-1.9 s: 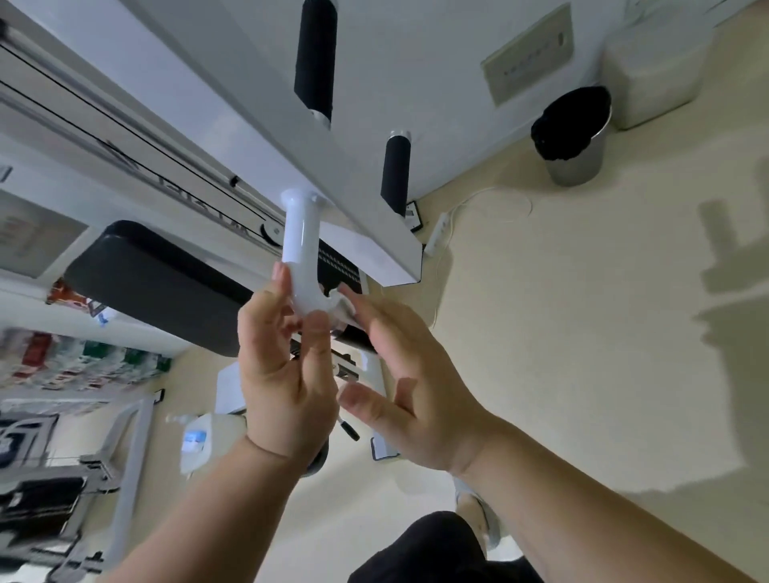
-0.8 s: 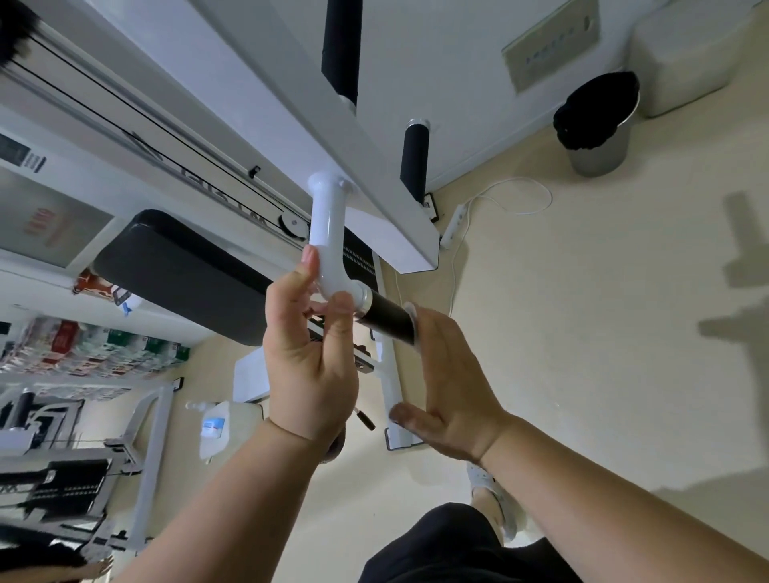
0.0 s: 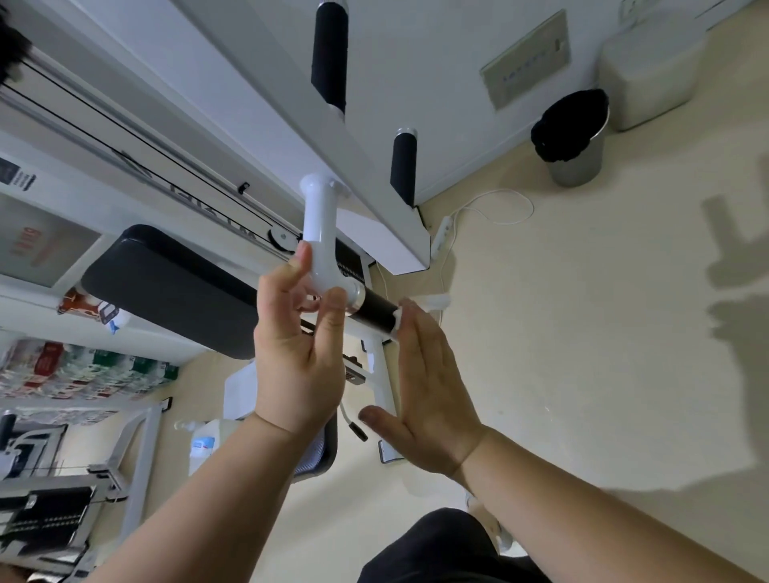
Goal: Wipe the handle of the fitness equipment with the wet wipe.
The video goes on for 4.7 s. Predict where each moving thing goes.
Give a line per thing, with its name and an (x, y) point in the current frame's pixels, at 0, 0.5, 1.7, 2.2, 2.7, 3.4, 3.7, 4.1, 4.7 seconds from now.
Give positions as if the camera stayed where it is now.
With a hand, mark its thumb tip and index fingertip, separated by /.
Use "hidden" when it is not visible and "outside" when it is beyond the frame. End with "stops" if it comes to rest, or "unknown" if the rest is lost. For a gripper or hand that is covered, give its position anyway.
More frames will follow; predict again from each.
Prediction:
white wet wipe: (421, 305) (422, 315) (368, 361) (430, 296) outside (738, 4) outside outside (493, 11)
left hand: (338, 287)/(314, 251) (331, 289)/(309, 254) (339, 307)/(314, 245) (386, 322)/(391, 280) outside outside outside outside (426, 38)/(410, 44)
right hand: (357, 393)/(399, 304) (325, 410)/(371, 320) (341, 400)/(387, 328) (398, 362)/(483, 235) outside outside outside outside (440, 6)/(441, 9)

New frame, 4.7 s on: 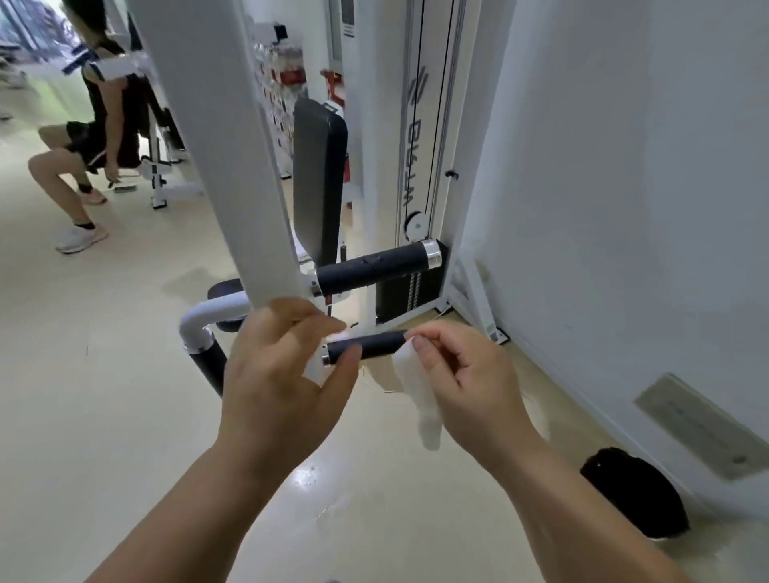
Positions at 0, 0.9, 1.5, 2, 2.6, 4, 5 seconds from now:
white wet wipe: (417, 387) (335, 252) (397, 253) (369, 249) (381, 252) (410, 231) (414, 228)
left hand: (347, 340)/(337, 328) (313, 305)/(308, 263) (295, 299)/(312, 270) (277, 300)/(279, 244) (280, 304)/(274, 239) (290, 317)/(263, 241) (356, 337)/(354, 277)
right hand: (420, 339)/(405, 342) (348, 227)/(353, 233) (301, 290)/(330, 250) (327, 306)/(334, 244) (372, 274)/(395, 215) (364, 288)/(367, 221) (426, 279)/(423, 243)

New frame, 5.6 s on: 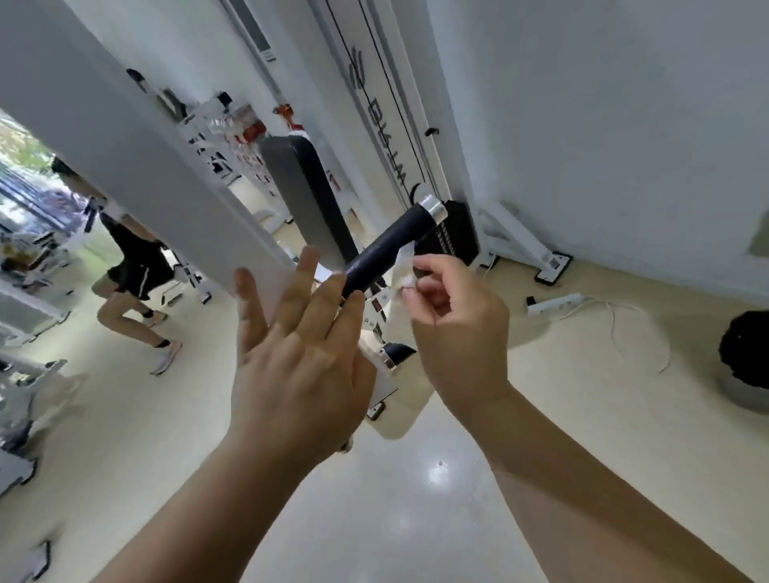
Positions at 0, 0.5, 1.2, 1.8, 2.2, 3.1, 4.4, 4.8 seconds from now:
white wet wipe: (402, 274) (382, 265) (364, 277) (392, 259) (416, 235) (386, 256) (367, 275) (363, 252)
left hand: (345, 340)/(347, 295) (317, 324)/(339, 272) (307, 320)/(333, 278) (321, 310)/(339, 273) (315, 310)/(335, 272) (315, 315)/(334, 275) (317, 308)/(332, 277) (319, 304)/(331, 279)
right hand: (415, 276)/(409, 264) (373, 275)/(376, 271) (369, 272)/(373, 272) (384, 259)/(393, 258) (434, 213)/(432, 218) (396, 250)/(393, 250) (372, 254)/(373, 262) (363, 259)/(358, 258)

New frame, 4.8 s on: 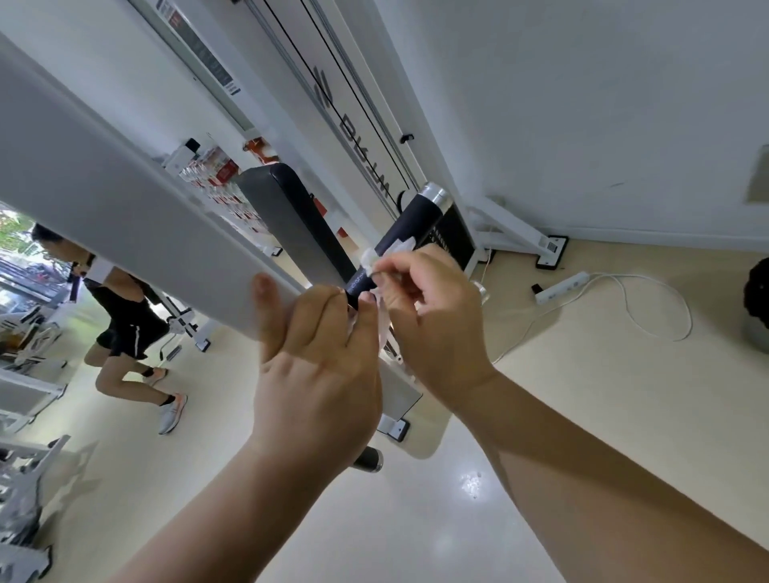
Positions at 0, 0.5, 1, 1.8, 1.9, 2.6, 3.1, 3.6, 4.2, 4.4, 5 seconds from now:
white wet wipe: (382, 262) (419, 221) (410, 213) (455, 271) (450, 292) (368, 244) (254, 420) (215, 425) (330, 251) (338, 245) (385, 249)
left hand: (345, 331)/(351, 300) (352, 325)/(353, 296) (342, 333)/(351, 294) (341, 324)/(356, 339) (345, 328)/(358, 342) (345, 355)/(354, 312) (228, 469)/(231, 416) (234, 401)/(218, 397) (333, 246)/(326, 246) (343, 250)/(331, 249) (389, 261)/(380, 250)
right hand: (384, 270)/(377, 270) (416, 204)/(409, 197) (407, 205)/(399, 204) (463, 268)/(456, 259) (468, 290)/(455, 281) (372, 268)/(355, 266) (279, 411)/(245, 416) (217, 421)/(216, 423) (280, 305)/(234, 254) (293, 310)/(253, 251) (310, 346)/(283, 286)

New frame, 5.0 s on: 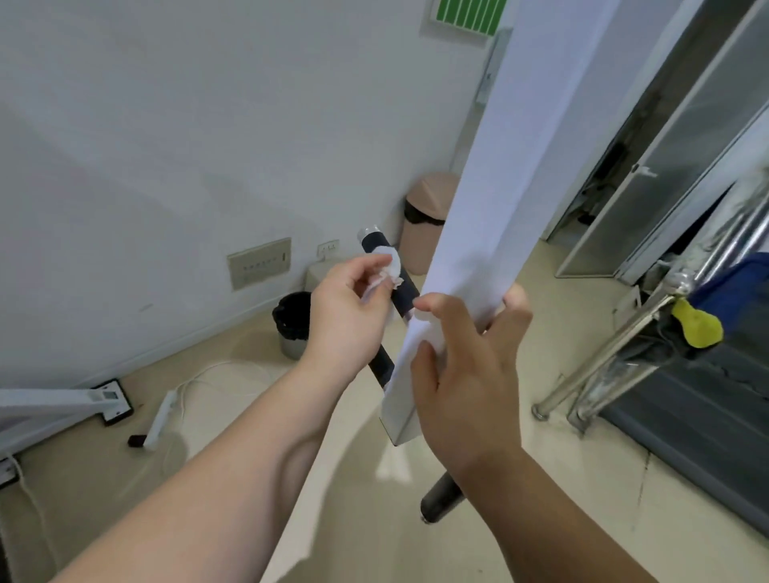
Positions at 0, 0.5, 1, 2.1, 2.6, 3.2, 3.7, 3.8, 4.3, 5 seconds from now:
white wet wipe: (384, 269) (361, 241) (371, 243) (392, 295) (383, 277) (387, 232) (377, 356) (376, 351) (371, 328) (382, 355)
left hand: (384, 279)/(393, 266) (368, 255)/(372, 259) (375, 254)/(380, 250) (391, 284)/(390, 306) (386, 267)/(385, 286) (381, 236)/(379, 250) (376, 367)/(380, 371) (378, 378)/(387, 384) (361, 360)/(368, 348) (371, 380)/(381, 377)
right hand: (437, 347)/(414, 304) (406, 325)/(420, 298) (415, 326)/(427, 301) (417, 332)/(421, 298) (416, 340)/(417, 301) (424, 333)/(421, 298) (419, 342)/(422, 301) (410, 347)/(414, 298) (424, 399)/(414, 324) (407, 373)/(447, 331)

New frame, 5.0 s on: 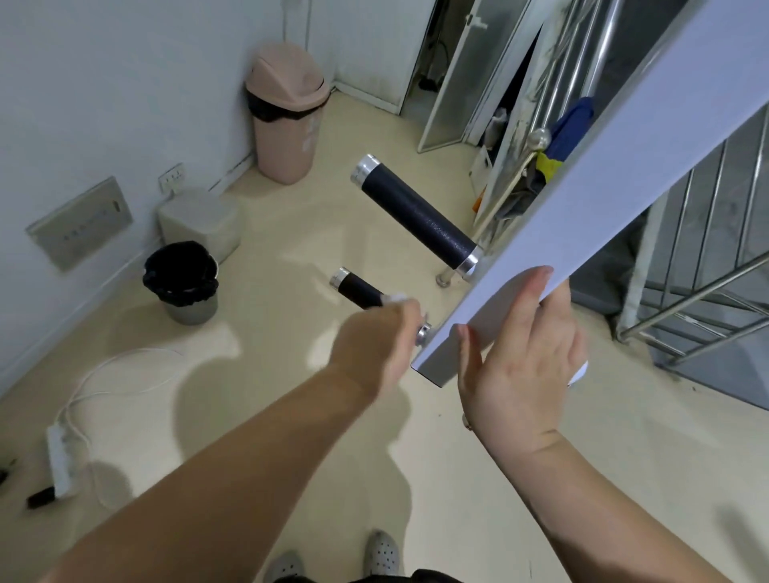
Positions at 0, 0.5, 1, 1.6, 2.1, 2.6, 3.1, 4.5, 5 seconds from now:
white wet wipe: (398, 302) (399, 303) (376, 301) (370, 310) (375, 305) (387, 313) (410, 317) (412, 337) (415, 344)
left hand: (397, 331)/(405, 324) (386, 341)/(399, 333) (388, 313)/(386, 318) (347, 298)/(350, 304) (337, 296)/(348, 309) (353, 302)/(361, 314) (393, 302)/(396, 308) (402, 323)/(414, 297) (407, 322)/(419, 299)
right hand: (466, 316)/(540, 267) (468, 320)/(536, 268) (471, 322)/(525, 264) (466, 324)/(527, 267) (454, 339)/(517, 268) (446, 352)/(509, 277) (450, 345)/(510, 272) (468, 325)/(507, 270) (466, 327)/(503, 272)

